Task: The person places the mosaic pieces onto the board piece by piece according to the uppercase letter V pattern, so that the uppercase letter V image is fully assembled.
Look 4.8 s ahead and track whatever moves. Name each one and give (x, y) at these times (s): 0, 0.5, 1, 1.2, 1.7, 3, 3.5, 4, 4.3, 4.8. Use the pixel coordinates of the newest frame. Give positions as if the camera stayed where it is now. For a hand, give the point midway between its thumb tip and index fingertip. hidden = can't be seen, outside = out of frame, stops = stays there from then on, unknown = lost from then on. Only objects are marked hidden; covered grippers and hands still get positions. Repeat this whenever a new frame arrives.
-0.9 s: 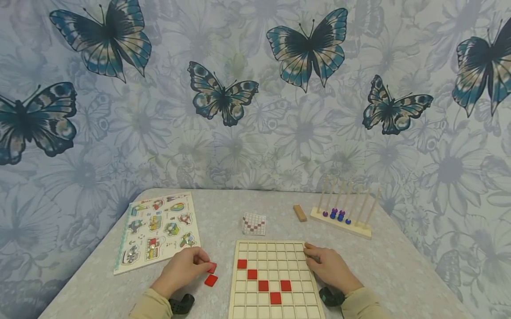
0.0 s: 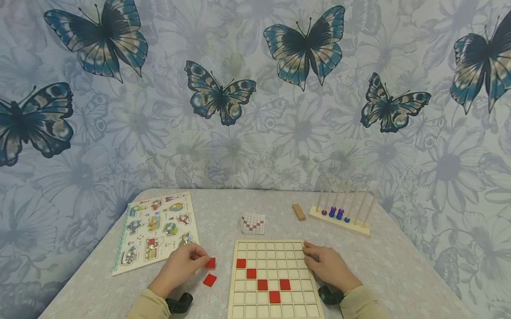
red square mosaic tile: (211, 263) (217, 262) (243, 262) (257, 266) (283, 265) (293, 273) stops
left hand: (202, 259) (210, 257) (236, 256) (250, 260) (277, 259) (281, 265) (209, 268) (205, 278) (205, 274) (205, 268)

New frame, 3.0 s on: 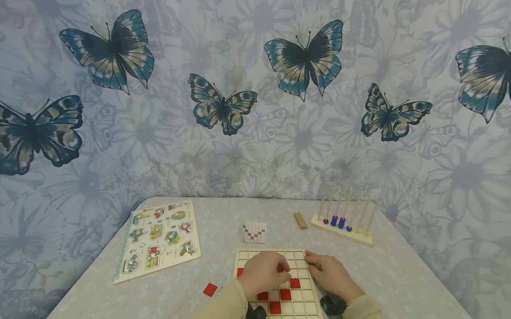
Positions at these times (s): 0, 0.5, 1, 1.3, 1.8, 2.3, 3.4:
left hand: (282, 275) (210, 277) (205, 288) (205, 283) (206, 278) (208, 275) unknown

